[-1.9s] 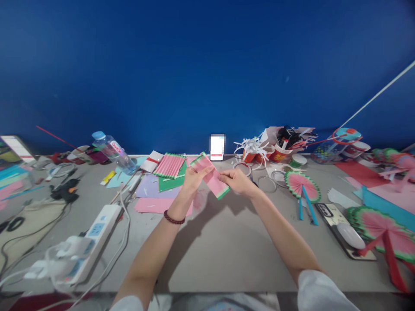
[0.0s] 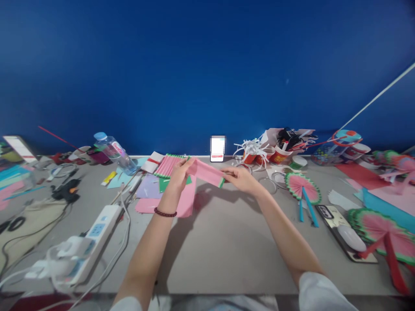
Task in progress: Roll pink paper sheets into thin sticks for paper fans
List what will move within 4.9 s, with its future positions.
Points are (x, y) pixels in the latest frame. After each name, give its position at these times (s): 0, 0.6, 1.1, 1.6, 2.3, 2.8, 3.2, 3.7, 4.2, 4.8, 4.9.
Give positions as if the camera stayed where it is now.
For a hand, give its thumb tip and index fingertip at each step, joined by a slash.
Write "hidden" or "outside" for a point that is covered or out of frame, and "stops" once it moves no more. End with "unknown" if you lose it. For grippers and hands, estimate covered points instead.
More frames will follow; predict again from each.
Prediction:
pink paper sheet with green edges: (206, 173) (215, 179) (218, 174) (217, 177) (218, 181) (219, 178) (218, 177) (218, 175) (222, 178) (218, 189) (218, 186)
left hand: (196, 159)/(194, 161) (218, 177)/(219, 173) (216, 172)/(219, 169) (216, 173)/(217, 170) (216, 172)/(218, 171) (216, 173)/(219, 171) (218, 174)/(220, 169) (216, 173)/(219, 174) (220, 175)/(223, 175) (223, 175)/(223, 181) (223, 174)/(222, 181)
right hand: (223, 176)/(218, 173) (224, 175)/(216, 169) (225, 174)/(222, 176) (222, 174)/(219, 175) (224, 173)/(223, 172) (222, 173)/(220, 169) (224, 174)/(219, 173) (219, 177)/(216, 173) (230, 164)/(230, 165) (223, 169)/(225, 171) (222, 170)/(224, 171)

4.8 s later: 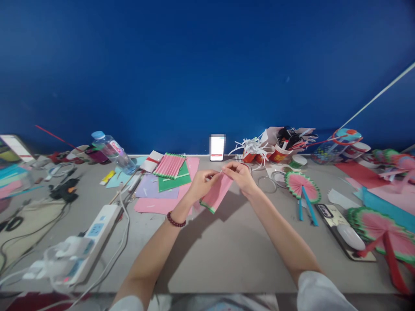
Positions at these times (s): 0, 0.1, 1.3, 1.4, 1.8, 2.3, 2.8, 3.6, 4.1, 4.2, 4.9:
pink paper sheet with green edges: (217, 188) (217, 186) (228, 176) (228, 176) (227, 176) (226, 175) (221, 177) (220, 178) (218, 183) stops
left hand: (223, 175)/(222, 180) (222, 174)/(221, 180) (218, 182)/(219, 179) (219, 183)/(219, 182) (220, 178)/(223, 171) (217, 176)/(221, 172) (218, 174)/(220, 172) (217, 172)/(217, 174) (219, 177)/(221, 177) (218, 177)/(220, 175) (213, 176)/(216, 177)
right hand: (223, 168)/(225, 170) (222, 169)/(224, 170) (239, 158)/(241, 160) (238, 159)/(240, 160) (239, 158)/(239, 160) (237, 159)/(239, 161) (229, 163)/(230, 164) (228, 164)/(229, 164) (222, 175)/(223, 177) stops

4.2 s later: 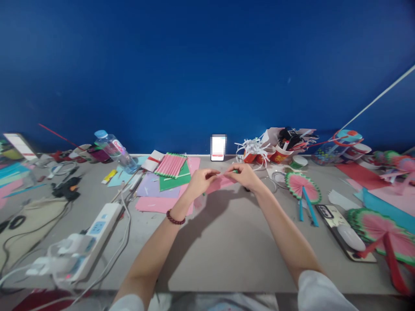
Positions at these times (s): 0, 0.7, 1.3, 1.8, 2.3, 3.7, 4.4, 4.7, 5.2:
pink paper sheet with green edges: (220, 181) (221, 182) (220, 180) (222, 182) (218, 180) (218, 172) (216, 175) (217, 175) (219, 173)
left hand: (219, 176)/(221, 175) (214, 176)/(217, 177) (215, 173)/(214, 173) (214, 172)/(215, 172) (215, 170)/(211, 165) (217, 170)/(221, 170) stops
right hand: (225, 174)/(227, 176) (225, 175)/(224, 176) (226, 172)/(225, 175) (224, 175)/(222, 177) (220, 175)/(219, 174) (222, 172)/(222, 168) stops

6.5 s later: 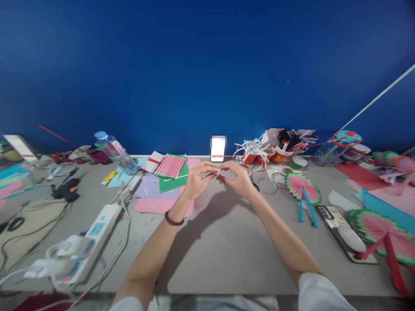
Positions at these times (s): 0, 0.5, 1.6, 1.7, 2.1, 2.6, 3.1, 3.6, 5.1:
left hand: (218, 173)/(219, 172) (217, 174)/(217, 173) (217, 175)/(216, 175) (217, 176)/(217, 176) (214, 173)/(215, 173) (213, 176)/(213, 174) (215, 177)/(217, 173) (215, 174)/(216, 176) (215, 173)/(212, 178)
right hand: (219, 177)/(219, 171) (222, 173)/(219, 173) (220, 174)/(217, 176) (220, 175)/(218, 177) (220, 174)/(218, 173) (223, 171)/(221, 174) (227, 170)/(224, 173) (224, 171)/(222, 171) (227, 170)/(222, 169)

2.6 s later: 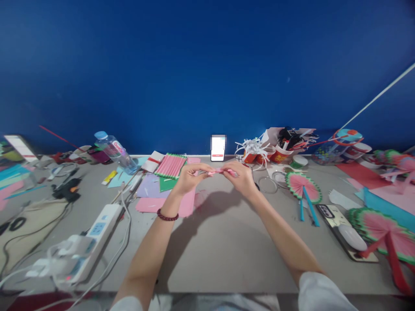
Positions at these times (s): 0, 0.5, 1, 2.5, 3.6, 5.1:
right hand: (223, 171)/(221, 173) (227, 169)/(224, 173) (225, 170)/(222, 170) (228, 169)/(223, 168) (226, 169)/(220, 163) (224, 168)/(227, 159)

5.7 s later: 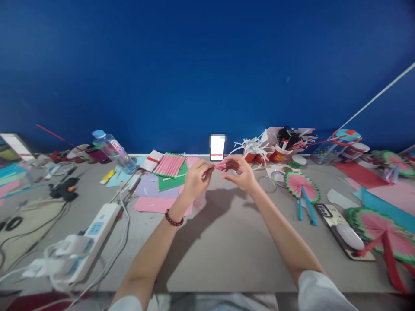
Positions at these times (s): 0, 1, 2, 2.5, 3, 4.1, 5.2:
pink paper sheet with green edges: (217, 166) (217, 166) (214, 165) (213, 167) (213, 168) (210, 178) (217, 172)
right hand: (221, 176)/(225, 160) (224, 169)/(225, 159) (226, 169)/(220, 168) (221, 172)/(218, 166) (223, 171)/(218, 171) (220, 170)/(220, 166) (220, 172)/(220, 165)

